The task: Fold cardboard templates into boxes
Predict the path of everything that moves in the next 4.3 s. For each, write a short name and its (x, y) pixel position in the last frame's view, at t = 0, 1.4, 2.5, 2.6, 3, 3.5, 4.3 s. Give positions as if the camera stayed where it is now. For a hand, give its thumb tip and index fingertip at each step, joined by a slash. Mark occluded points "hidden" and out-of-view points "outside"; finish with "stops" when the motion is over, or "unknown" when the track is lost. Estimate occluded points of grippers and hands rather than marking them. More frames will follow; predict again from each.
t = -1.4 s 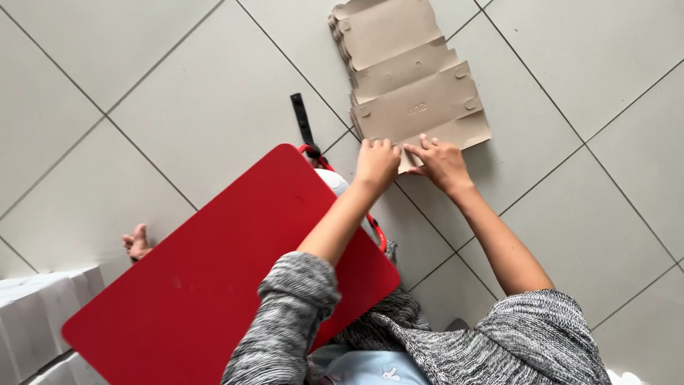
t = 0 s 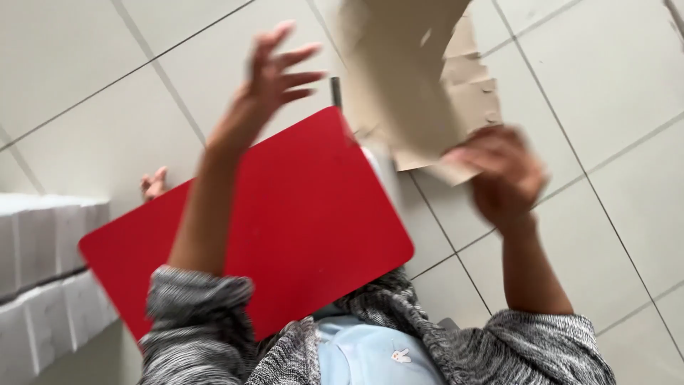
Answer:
cardboard box template, brown inside and white outside: (406, 75) (241, 228) (234, 223) (234, 223) (240, 222) (245, 221) (151, 238)
left hand: (257, 46)/(292, 26) (279, 335)/(232, 278) (215, 223)/(180, 202) (215, 228)/(186, 199) (239, 207)/(225, 177) (243, 202)/(233, 170) (87, 233)/(55, 234)
right hand: (478, 153)/(459, 164) (313, 291)/(294, 276) (256, 199)/(231, 162) (251, 186)/(229, 143) (241, 205)/(223, 179) (249, 195)/(233, 173) (233, 189)/(234, 188)

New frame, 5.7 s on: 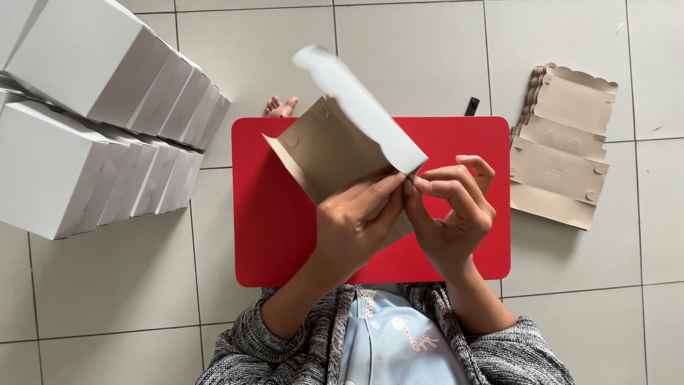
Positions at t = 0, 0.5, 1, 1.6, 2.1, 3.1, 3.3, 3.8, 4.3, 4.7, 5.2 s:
cardboard box template, brown inside and white outside: (344, 148) (340, 145) (385, 177) (366, 177) (364, 174) (363, 155) (360, 146) (363, 146) (358, 138) (333, 159) (331, 153)
left hand: (398, 186)/(406, 176) (398, 185)/(398, 175) (324, 259)/(330, 244) (378, 239)/(373, 198) (372, 236)/(378, 182) (356, 281)/(353, 191) (339, 207)/(341, 168) (389, 218)/(388, 184) (373, 197)/(378, 173) (376, 210)/(371, 200) (368, 199)/(364, 196)
right hand: (406, 178)/(412, 184) (397, 184)/(411, 183) (458, 124)/(459, 122) (405, 196)/(411, 188) (394, 190)/(401, 195) (361, 239)/(354, 239) (334, 248)/(322, 247) (470, 139)/(485, 122) (452, 141)/(463, 119) (375, 224)/(379, 206) (398, 210)/(431, 181)

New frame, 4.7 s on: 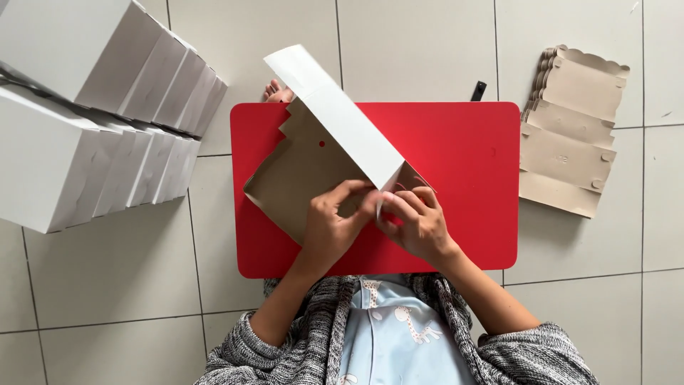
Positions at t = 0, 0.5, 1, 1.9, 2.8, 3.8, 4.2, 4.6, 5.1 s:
cardboard box template, brown inside and white outside: (337, 144) (335, 138) (352, 138) (343, 133) (340, 124) (318, 142) (328, 142) (316, 116) (392, 159)
left hand: (383, 198)/(376, 188) (374, 187)/(370, 184) (371, 174)/(373, 172) (387, 185)/(396, 176) (360, 187)/(363, 177) (361, 184)/(365, 180) (369, 195)/(374, 183) (375, 178)/(378, 166) (376, 216)/(407, 187)
right hand: (380, 213)/(384, 194) (405, 198)/(441, 169) (416, 191)/(431, 200) (398, 173)/(406, 180) (399, 166)/(402, 162) (378, 181)/(378, 178) (377, 183)/(398, 171) (440, 215)/(409, 123) (445, 197)/(440, 116)

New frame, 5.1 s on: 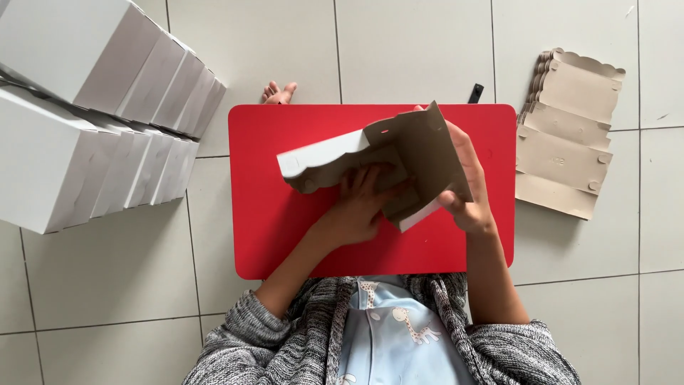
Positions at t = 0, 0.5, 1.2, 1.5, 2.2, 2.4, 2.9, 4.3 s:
cardboard box template, brown inside and white outside: (390, 160) (392, 158) (397, 149) (383, 151) (376, 164) (373, 163) (375, 163) (353, 158)
left hand: (375, 218)/(405, 189) (370, 142)/(403, 141) (367, 133)/(379, 144) (382, 144)/(389, 157) (380, 160)/(392, 154) (383, 161)/(397, 164) (384, 159)/(399, 163) (391, 199)/(388, 153)
right hand: (442, 198)/(437, 118) (421, 169)/(438, 123) (454, 135)/(454, 109) (417, 160)/(419, 130) (399, 158)/(401, 153) (403, 155)/(402, 152) (407, 152)/(403, 147) (393, 157)/(382, 137)

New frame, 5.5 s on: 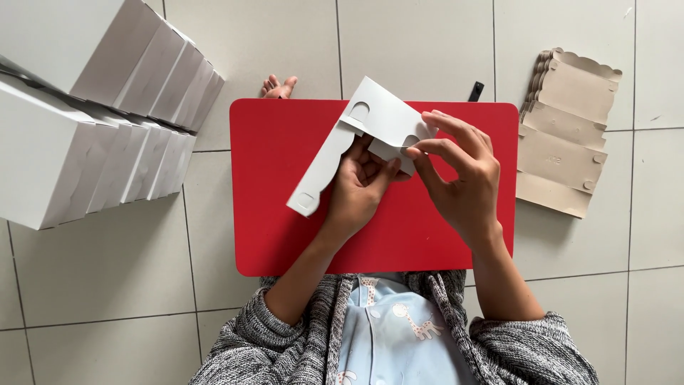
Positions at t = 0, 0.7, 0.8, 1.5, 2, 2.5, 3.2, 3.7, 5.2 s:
cardboard box template, brown inside and white outside: (363, 134) (359, 129) (357, 127) (379, 152) (389, 134) (390, 120) (389, 115) (373, 122) (605, 96)
left hand: (398, 161)/(389, 127) (387, 156)/(383, 130) (384, 154)/(377, 129) (297, 145)/(334, 137) (366, 129)/(361, 89) (356, 119)/(362, 89) (382, 131)/(355, 79) (367, 181)/(379, 113) (593, 98)/(580, 56)
right hand: (410, 148)/(416, 150) (399, 159)/(393, 152) (395, 166)/(391, 150) (448, 112)/(443, 114) (386, 198)/(397, 142) (407, 171)/(410, 137) (412, 206)/(399, 129) (413, 120)/(424, 98) (631, 138)/(614, 157)

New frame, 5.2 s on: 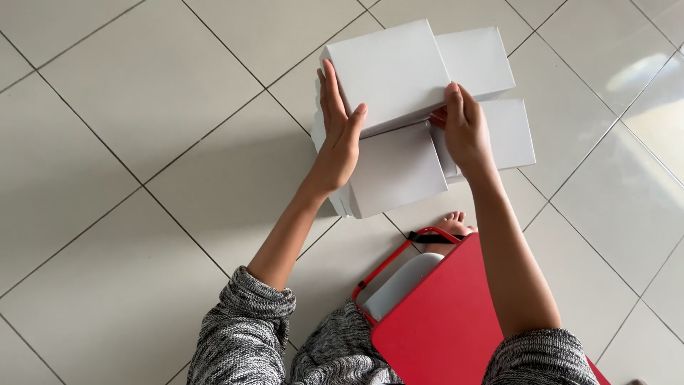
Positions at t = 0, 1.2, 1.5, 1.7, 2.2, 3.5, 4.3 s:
cardboard box template, brown inside and white outside: (387, 77) (418, 36) (375, 17) (375, 17) hidden hidden hidden
cardboard box template, brown inside and white outside: (369, 150) (369, 150) (369, 150) (369, 150) (369, 150) (433, 86) (436, 92)
left hand: (360, 104)/(327, 64) (366, 63)/(348, 32) (378, 96)/(320, 34) (400, 150)/(389, 110) (407, 204)/(417, 178) (412, 161)/(410, 152) (414, 171)/(411, 158)
right hand: (453, 86)/(452, 114) (507, 54)/(478, 46) (519, 102)/(499, 74) (489, 161)/(495, 129) (439, 172)/(444, 150) (424, 183)/(423, 155) (430, 161)/(429, 158)

